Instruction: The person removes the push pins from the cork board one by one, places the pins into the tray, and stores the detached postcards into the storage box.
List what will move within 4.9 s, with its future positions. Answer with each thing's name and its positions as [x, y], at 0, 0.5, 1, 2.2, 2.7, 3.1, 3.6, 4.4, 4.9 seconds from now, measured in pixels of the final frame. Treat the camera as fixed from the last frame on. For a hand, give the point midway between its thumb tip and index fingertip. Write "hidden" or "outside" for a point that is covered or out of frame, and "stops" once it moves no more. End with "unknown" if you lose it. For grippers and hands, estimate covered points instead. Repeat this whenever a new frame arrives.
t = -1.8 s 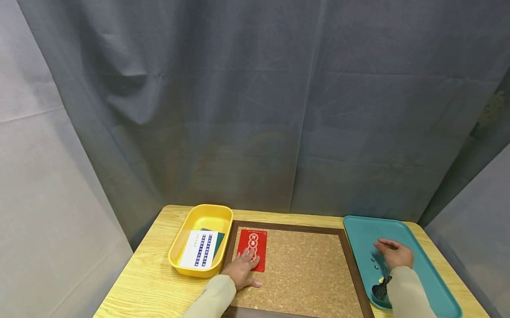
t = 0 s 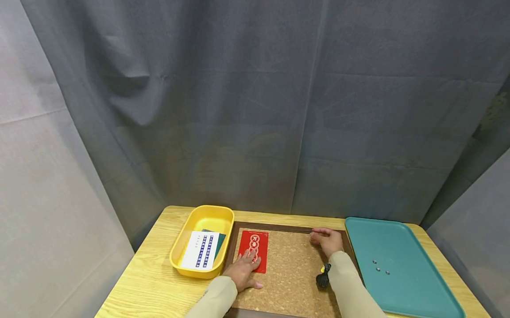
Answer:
right hand: [318, 230] [301, 232] [291, 233] [279, 233] [274, 236] [270, 240] stops

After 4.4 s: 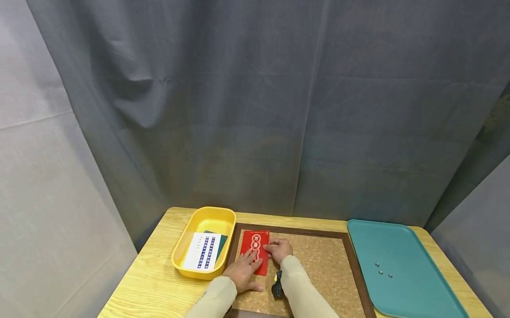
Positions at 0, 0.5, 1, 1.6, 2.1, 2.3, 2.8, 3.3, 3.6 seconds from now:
left hand: [270, 271] [251, 255] [210, 265] [197, 271] stops

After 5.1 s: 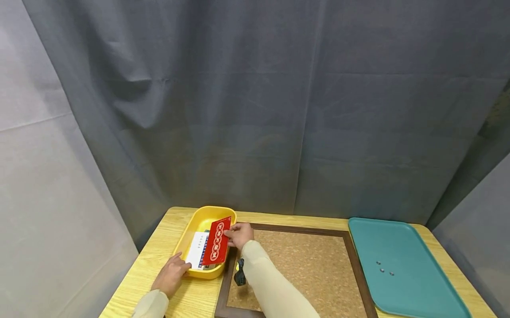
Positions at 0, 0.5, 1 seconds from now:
red postcard with gold characters: [218, 241] [207, 248] hidden

